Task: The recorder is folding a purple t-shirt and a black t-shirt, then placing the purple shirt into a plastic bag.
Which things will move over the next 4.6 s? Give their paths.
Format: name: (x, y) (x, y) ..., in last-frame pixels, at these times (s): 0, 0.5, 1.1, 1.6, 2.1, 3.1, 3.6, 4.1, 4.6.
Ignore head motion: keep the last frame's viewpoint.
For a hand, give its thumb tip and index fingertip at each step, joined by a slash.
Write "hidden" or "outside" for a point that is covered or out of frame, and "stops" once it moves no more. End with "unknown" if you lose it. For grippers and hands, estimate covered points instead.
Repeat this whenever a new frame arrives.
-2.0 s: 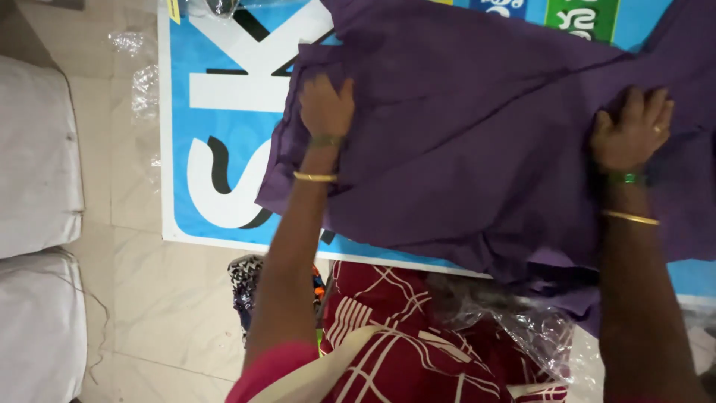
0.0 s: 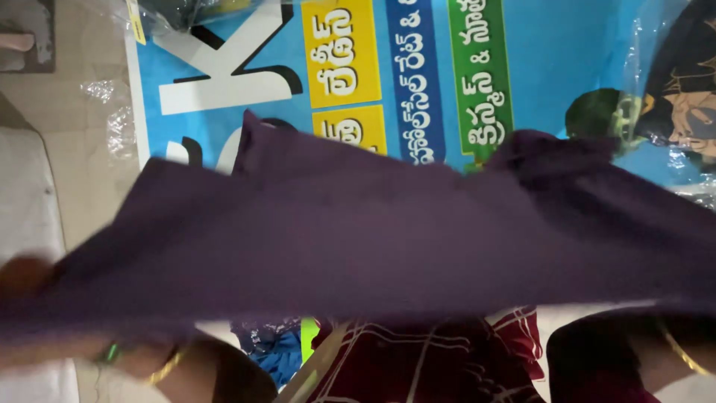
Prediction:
purple t-shirt: (380, 241) (390, 312) (385, 138) (395, 143) (399, 151) (396, 137) (401, 132) (396, 144) (411, 151)
left hand: (53, 204)/(47, 196) (58, 159)/(27, 153) (174, 28)/(167, 32) (211, 47)/(173, 32) (262, 144)/(231, 123) (273, 200)/(242, 191) (280, 193)/(281, 194) (269, 208)/(264, 199) (254, 212)/(250, 202)

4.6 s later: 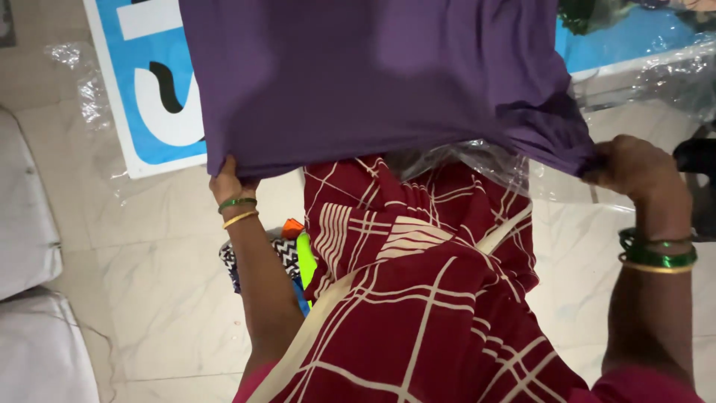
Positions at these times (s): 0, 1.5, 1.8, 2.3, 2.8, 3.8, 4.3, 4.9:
purple t-shirt: (375, 67) (381, 63) (375, 57) (362, 35) (358, 26) (352, 44) (355, 34) (353, 25)
left hand: (229, 157)/(225, 150) (213, 149)/(168, 177) (249, 175)/(243, 172) (181, 140)/(169, 126) (163, 91)/(161, 89) (318, 133)/(307, 116) (413, 5)/(413, 1) outside
right hand: (583, 181)/(590, 156) (595, 151)/(602, 121) (593, 143)/(595, 126) (620, 39)/(640, 13) unknown

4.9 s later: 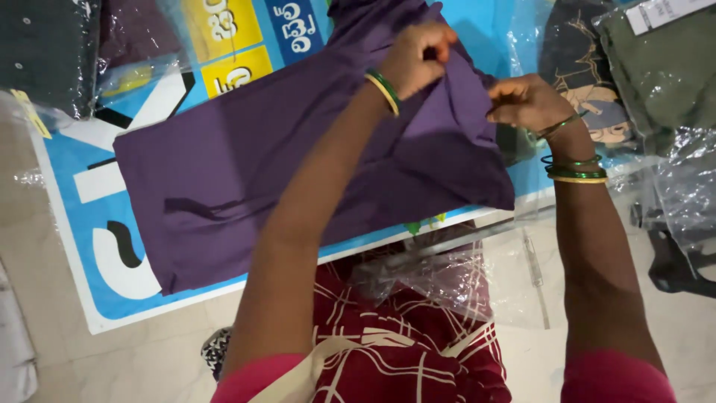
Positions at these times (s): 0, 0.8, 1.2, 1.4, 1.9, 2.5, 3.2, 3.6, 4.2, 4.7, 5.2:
purple t-shirt: (319, 151) (334, 154) (308, 140) (314, 139) (309, 134) (311, 140) (312, 151) (304, 152) (309, 151) (312, 149) (317, 134)
left hand: (441, 68)/(438, 61) (425, 98)/(424, 88) (401, 132)/(418, 124) (411, 138)/(424, 135) (399, 136)/(411, 131) (410, 50)/(413, 37) (414, 72)/(413, 62) (408, 27)/(404, 37) (411, 173)/(415, 170) (429, 214)/(438, 207) (267, 199)/(262, 189)
right hand: (493, 115)/(482, 102) (481, 130)/(479, 111) (488, 154)/(483, 142) (481, 128)/(471, 123) (476, 118)/(469, 110) outside (532, 37)/(529, 38) (525, 25)/(518, 29) (522, 127)/(516, 133) (462, 157)/(456, 143) (447, 159)/(443, 128)

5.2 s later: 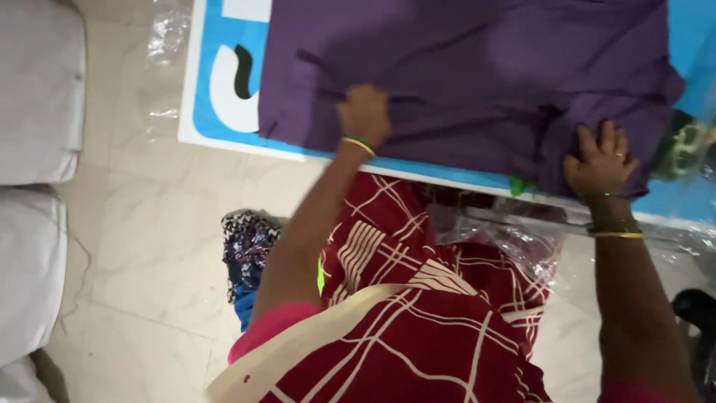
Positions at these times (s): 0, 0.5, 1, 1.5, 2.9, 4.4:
purple t-shirt: (464, 73) (469, 85) (467, 86) (471, 79) (537, 86) (484, 89)
left hand: (385, 111)/(384, 100) (306, 78)/(304, 71) (290, 80)/(276, 59) (312, 115)/(296, 90) (322, 65)/(326, 50) (268, 77)/(272, 75)
right hand: (566, 158)/(581, 127) (577, 161)/(589, 128) (574, 162)/(587, 128) (577, 163)/(594, 134) outside unknown

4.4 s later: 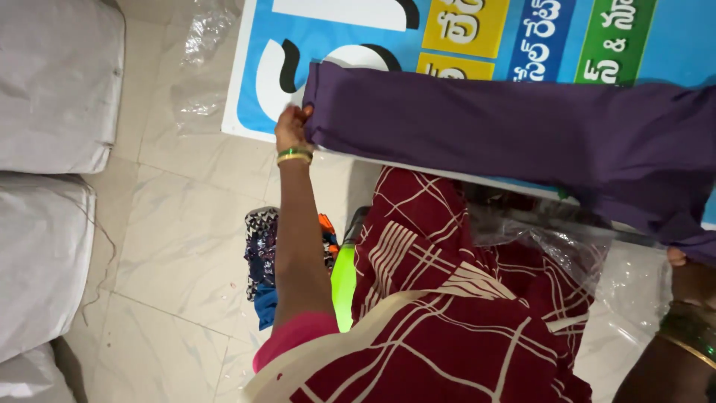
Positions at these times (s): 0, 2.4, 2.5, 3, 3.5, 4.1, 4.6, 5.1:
purple t-shirt: (515, 134) (537, 135) (538, 135) (568, 130) (513, 117) (514, 121) (492, 120) (518, 121)
left hand: (297, 110)/(301, 107) (318, 119)/(324, 105) (331, 119)/(326, 99) (519, 148)/(519, 114) (613, 160)/(612, 158) (624, 134)/(629, 123) (587, 140)/(585, 119) (620, 142)/(631, 115)

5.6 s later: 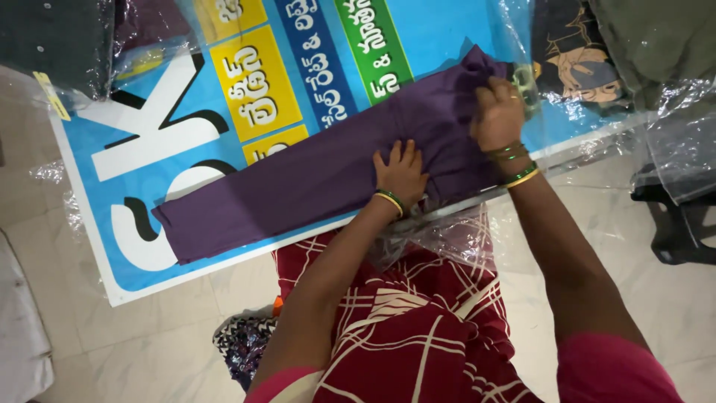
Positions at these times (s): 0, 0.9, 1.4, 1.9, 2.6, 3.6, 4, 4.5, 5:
purple t-shirt: (347, 162) (356, 174) (365, 167) (343, 190) (357, 168) stops
left hand: (427, 176)/(417, 150) (203, 223)/(166, 229) (202, 223)/(188, 224) (162, 207)/(154, 201) (254, 217)/(251, 212) (289, 223)/(282, 208) (322, 200)/(324, 190) (328, 199)/(332, 191) (333, 199)/(329, 192)
right hand: (477, 110)/(479, 87) (449, 142)/(450, 120) (314, 198)/(305, 176) (278, 193)/(272, 192) (346, 158)/(347, 148) (364, 171)/(359, 166) (364, 150)/(361, 145) (365, 147)/(364, 140) (355, 201)/(344, 184)

